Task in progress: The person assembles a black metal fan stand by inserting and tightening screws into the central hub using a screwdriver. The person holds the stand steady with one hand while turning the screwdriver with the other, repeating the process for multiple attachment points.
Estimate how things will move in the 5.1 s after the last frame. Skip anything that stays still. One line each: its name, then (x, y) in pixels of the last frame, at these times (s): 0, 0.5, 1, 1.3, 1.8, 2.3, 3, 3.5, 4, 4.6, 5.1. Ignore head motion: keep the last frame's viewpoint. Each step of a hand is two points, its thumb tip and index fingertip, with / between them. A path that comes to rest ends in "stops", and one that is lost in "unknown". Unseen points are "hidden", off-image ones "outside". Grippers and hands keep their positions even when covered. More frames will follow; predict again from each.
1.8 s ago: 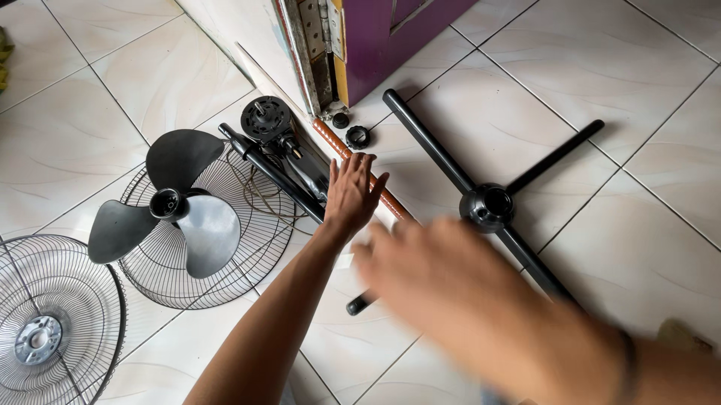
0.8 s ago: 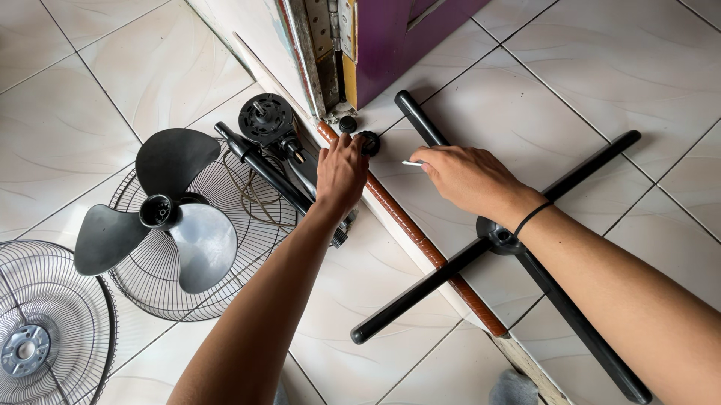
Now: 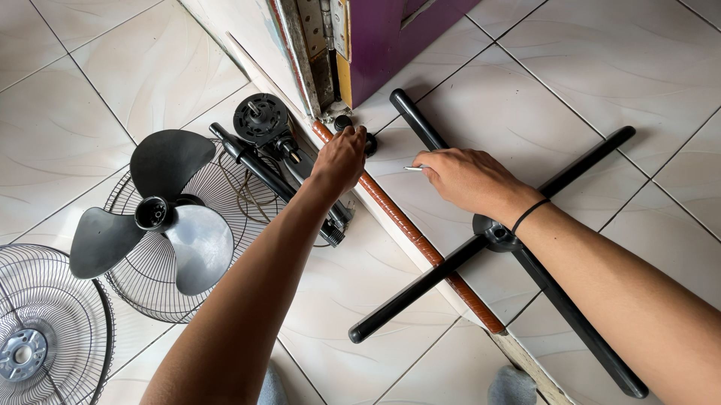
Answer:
screwdriver: (420, 169) (417, 170) (413, 171) (413, 171) (414, 172) (414, 173) (414, 174) (414, 173) (414, 174) (384, 142) (376, 140)
left hand: (363, 141)/(359, 130) (358, 144)/(361, 114) (360, 140)/(356, 131) (362, 137)/(360, 127) (350, 138)/(353, 140) (347, 140)/(352, 140) (351, 141)/(352, 136) (351, 146)/(352, 143) (354, 148)/(356, 145) (364, 161)/(357, 129) (366, 157)/(357, 129)
right hand: (426, 171)/(420, 170) (424, 172)/(417, 171) (421, 173)/(414, 173) (421, 173)/(414, 173) (423, 173)/(413, 171) (424, 174)/(414, 172) (422, 175)/(413, 173) (422, 175)/(412, 174) (421, 174)/(412, 172) (369, 154)/(374, 155) (363, 155)/(377, 158)

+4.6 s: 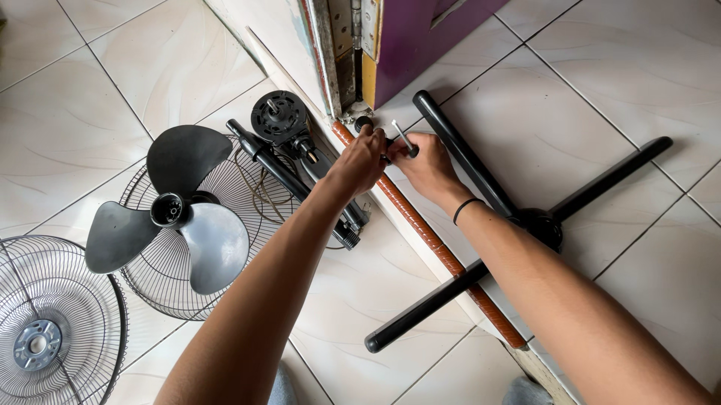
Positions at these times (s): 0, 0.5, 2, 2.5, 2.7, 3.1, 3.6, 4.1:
screwdriver: (408, 143) (399, 140) (506, 200) (608, 269) (630, 280) (671, 298) (691, 298) (719, 301)
small metal screw: hidden hidden (466, 154) (546, 192) (563, 195) (610, 228) (627, 227) (657, 228)
left hand: (384, 161)/(378, 127) (387, 157)/(379, 128) (456, 152)/(463, 157) (539, 181)/(538, 198) (554, 187)/(560, 196) (578, 199)/(588, 202) (601, 194)/(599, 200) (620, 208)/(618, 205)
right hand: (392, 155)/(396, 156) (384, 155)/(399, 159) (510, 209)/(483, 162) (614, 295)/(579, 219) (637, 302)/(606, 230) (666, 314)/(633, 243) (689, 330)/(663, 243) (716, 319)/(692, 239)

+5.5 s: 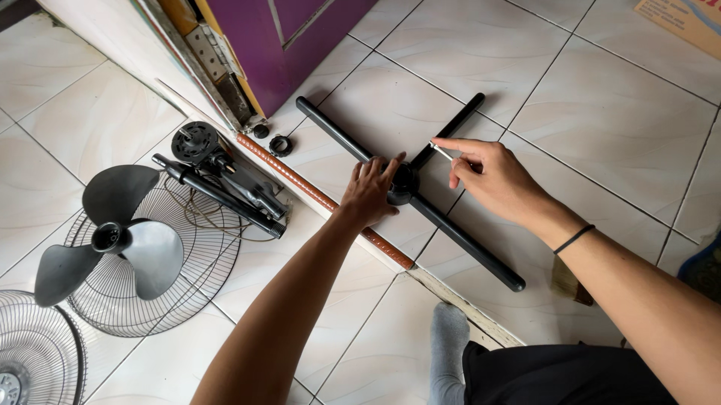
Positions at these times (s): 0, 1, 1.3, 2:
black cross-shaped fan base: (400, 183) (411, 188) (419, 194) (393, 210)
screwdriver: (452, 159) (463, 154) stops
small metal screw: (433, 144) (445, 139) (449, 139) (443, 141)
left hand: (398, 215)/(403, 153) (406, 220)/(416, 165) (415, 226)/(420, 169) (402, 237)/(386, 185)
right hand: (456, 164)/(434, 142) (468, 159)/(445, 140) stops

